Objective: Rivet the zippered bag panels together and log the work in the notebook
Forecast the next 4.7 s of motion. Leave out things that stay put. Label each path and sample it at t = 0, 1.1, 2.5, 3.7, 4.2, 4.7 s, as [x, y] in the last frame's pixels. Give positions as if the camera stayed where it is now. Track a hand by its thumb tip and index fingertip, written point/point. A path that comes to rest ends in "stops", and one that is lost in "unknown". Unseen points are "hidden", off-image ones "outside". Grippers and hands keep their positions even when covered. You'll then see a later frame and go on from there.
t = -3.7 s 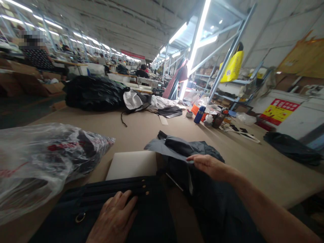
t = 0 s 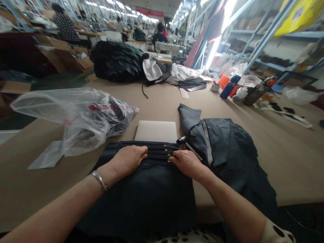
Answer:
dark zippered bag panel: [147, 192] [135, 159] stops
dark zippered bag panel: [228, 152] [225, 147] [173, 190] outside [139, 205] [142, 200]
left hand: [146, 155]/[143, 157] [150, 165]/[158, 158] [176, 172]/[174, 152] unknown
right hand: [169, 157]/[174, 161] [225, 130]/[226, 135] [181, 176]/[176, 165] [196, 231]/[192, 232] [171, 163]/[175, 166] [172, 161]/[177, 164]

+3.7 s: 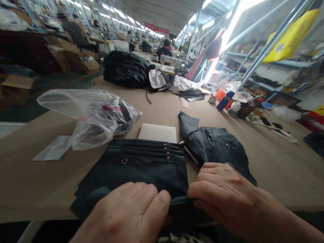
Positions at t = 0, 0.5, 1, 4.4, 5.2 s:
dark zippered bag panel: [175, 216] [140, 199] [142, 196] [143, 161] [143, 161]
dark zippered bag panel: [223, 152] [223, 152] [223, 152] [139, 200] [143, 186]
right hand: [195, 204]/[192, 205] [170, 163]/[174, 167] [171, 162]/[175, 165] [171, 176]/[169, 172] [170, 154]/[173, 159]

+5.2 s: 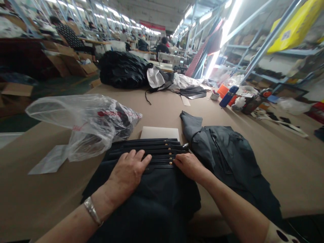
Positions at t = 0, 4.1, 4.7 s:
bunch of small zipper pull tabs: hidden [69, 133] [138, 173]
left hand: [140, 165]/[148, 159] [70, 121]/[72, 126] [140, 150]/[143, 161]
right hand: [174, 159]/[177, 164] [152, 169]/[152, 171] [147, 171]/[143, 166]

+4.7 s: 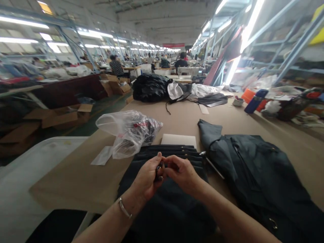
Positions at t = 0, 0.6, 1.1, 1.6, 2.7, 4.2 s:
bunch of small zipper pull tabs: [159, 170] [170, 167] [172, 145] [173, 147] [172, 144] [173, 149]
left hand: [161, 152]/[164, 161] [177, 152]/[176, 159] [179, 139]/[177, 142] [180, 142]/[179, 145] [177, 137]/[177, 140] [179, 144]/[175, 147]
right hand: [166, 170]/[164, 166] [180, 156]/[180, 157] [181, 142]/[181, 143] [181, 145]/[184, 147] [173, 147]/[174, 148] [184, 149]/[182, 150]

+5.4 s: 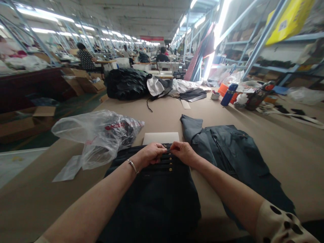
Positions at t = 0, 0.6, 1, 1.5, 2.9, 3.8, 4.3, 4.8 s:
left hand: [167, 148]/[166, 153] [168, 150]/[165, 154] [169, 151]/[165, 154] [164, 142]/[165, 148] [169, 153]/[165, 157] [169, 154]/[164, 157] [167, 155]/[164, 158] [159, 140]/[165, 148]
right hand: [171, 151]/[170, 151] [173, 151]/[170, 153] [173, 152]/[171, 155] [165, 150]/[163, 150] [171, 157]/[168, 156] [173, 157]/[170, 159] [173, 157]/[171, 160] [160, 155]/[160, 156]

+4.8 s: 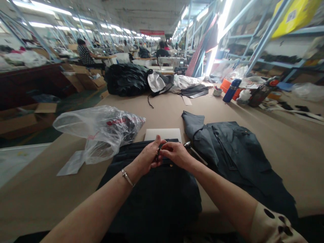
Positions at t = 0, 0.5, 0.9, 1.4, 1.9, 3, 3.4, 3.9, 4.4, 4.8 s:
bunch of small zipper pull tabs: [158, 151] [162, 150] [165, 158] [166, 157] [162, 158] [167, 150] [170, 158] [168, 163] [167, 165] [167, 166]
left hand: [161, 136]/[166, 143] [164, 139]/[166, 149] [173, 152]/[167, 158] [170, 156]/[167, 161] [165, 157]/[161, 161] [170, 151]/[168, 153] [172, 160]/[168, 167] [167, 163]/[165, 169] [163, 163]/[161, 169] [164, 158]/[164, 149]
right hand: [162, 150]/[161, 152] [170, 145]/[170, 144] [171, 155]/[170, 155] [177, 158]/[172, 159] [176, 159]/[173, 160] [167, 151]/[171, 150] [170, 153]/[169, 152] [174, 163]/[169, 165] [174, 164]/[170, 164] [203, 166]/[198, 159]

